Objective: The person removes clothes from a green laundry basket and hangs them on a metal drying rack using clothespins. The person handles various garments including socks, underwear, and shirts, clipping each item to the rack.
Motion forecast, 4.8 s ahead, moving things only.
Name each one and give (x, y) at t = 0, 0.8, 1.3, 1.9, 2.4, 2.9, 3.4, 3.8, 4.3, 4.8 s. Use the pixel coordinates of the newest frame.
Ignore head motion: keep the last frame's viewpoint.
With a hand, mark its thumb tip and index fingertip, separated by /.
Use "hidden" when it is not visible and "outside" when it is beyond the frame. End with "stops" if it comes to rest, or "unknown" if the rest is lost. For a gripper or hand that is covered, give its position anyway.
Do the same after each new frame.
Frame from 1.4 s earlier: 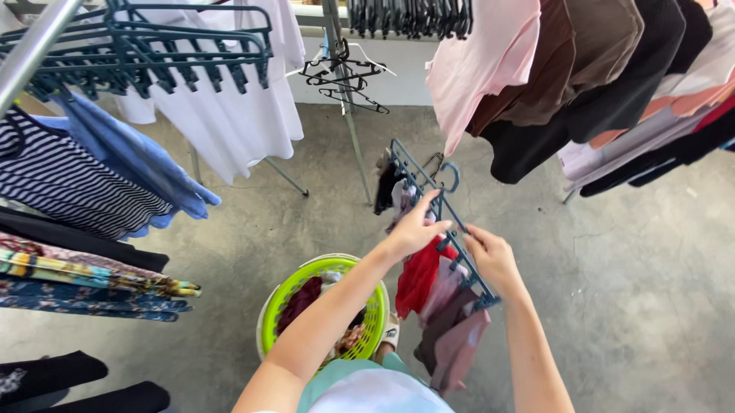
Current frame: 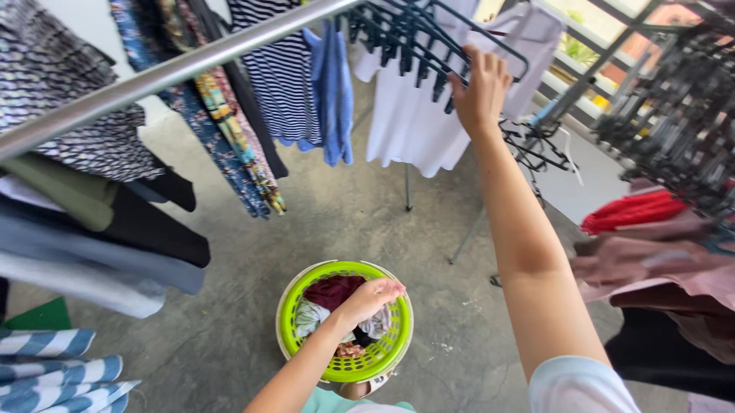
blue rectangular clip hanger: (434, 44) hidden hidden hidden (156, 174) stops
pale lilac underwear: (377, 324) (377, 324) (377, 324) (401, 279) (354, 267) (297, 238) (315, 256) (303, 250) (334, 247) (356, 233)
left hand: (396, 293)/(401, 291) (348, 278)/(353, 277) (341, 294)/(345, 295) (339, 326)/(343, 321) (328, 239)/(330, 237) (332, 239)/(322, 206) (327, 211)/(351, 222) (279, 178)/(299, 196) (346, 223)/(352, 235) (374, 222)/(372, 215)

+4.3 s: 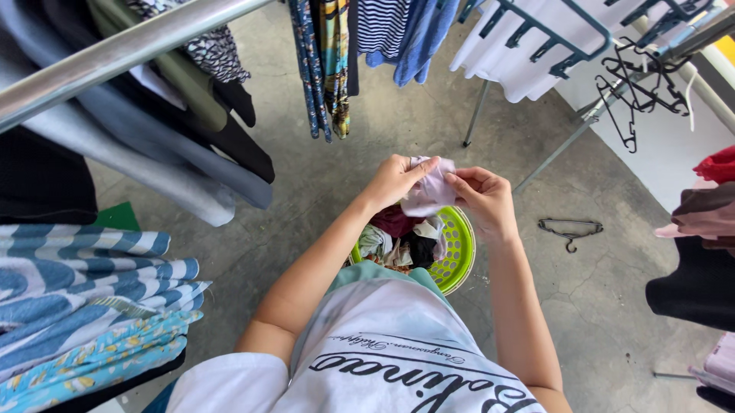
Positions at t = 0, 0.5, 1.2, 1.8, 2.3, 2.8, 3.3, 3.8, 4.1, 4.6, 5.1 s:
blue rectangular clip hanger: (537, 29) (537, 29) (499, 10) (480, 35) (477, 37) stops
pale lilac underwear: (428, 188) (470, 175) (497, 149) (508, 135) (479, 125) (451, 115) stops
beige-pink underwear: (404, 254) (404, 254) (404, 254) (404, 254) (404, 254) (406, 253) (396, 214) (381, 188) (408, 203) (409, 214) (405, 212)
left hand: (434, 165)/(434, 179) (480, 164)/(476, 156) (501, 134)/(501, 129) (508, 121)/(509, 113) (422, 167)/(410, 148) (370, 250)/(369, 246) (375, 193)/(376, 187) (400, 176)/(399, 132) (400, 205)/(393, 169) (422, 189)/(443, 156) (366, 159)/(372, 152)
right hand: (452, 180)/(448, 174) (519, 152)/(537, 147) (541, 113)/(558, 91) (520, 115)/(542, 99) (448, 230)/(444, 231) (416, 246)/(415, 249) (429, 203)/(435, 190) (399, 201)/(393, 189) (458, 161)/(432, 167) (460, 198)/(456, 183) (452, 198)/(444, 202)

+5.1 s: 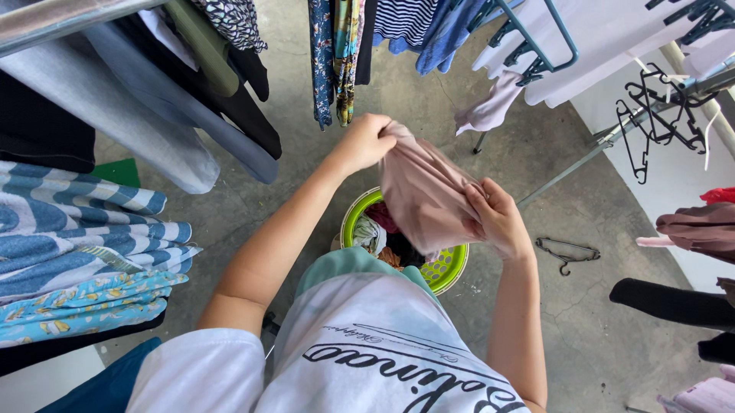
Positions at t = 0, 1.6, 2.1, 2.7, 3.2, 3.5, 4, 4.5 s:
blue rectangular clip hanger: (531, 37) hidden (551, 15) (557, 7) (563, 14) (566, 15) (569, 16) (563, 12)
beige-pink underwear: (427, 193) (367, 66) (376, 89) (380, 84) (367, 82) (369, 88) (372, 80) (405, 89)
left hand: (394, 137)/(400, 132) (377, 74)/(366, 67) (376, 64)/(383, 61) (382, 80)/(382, 71) (359, 75)/(361, 64) (369, 76)/(367, 65) (375, 80)/(381, 77) (394, 71)/(396, 67)

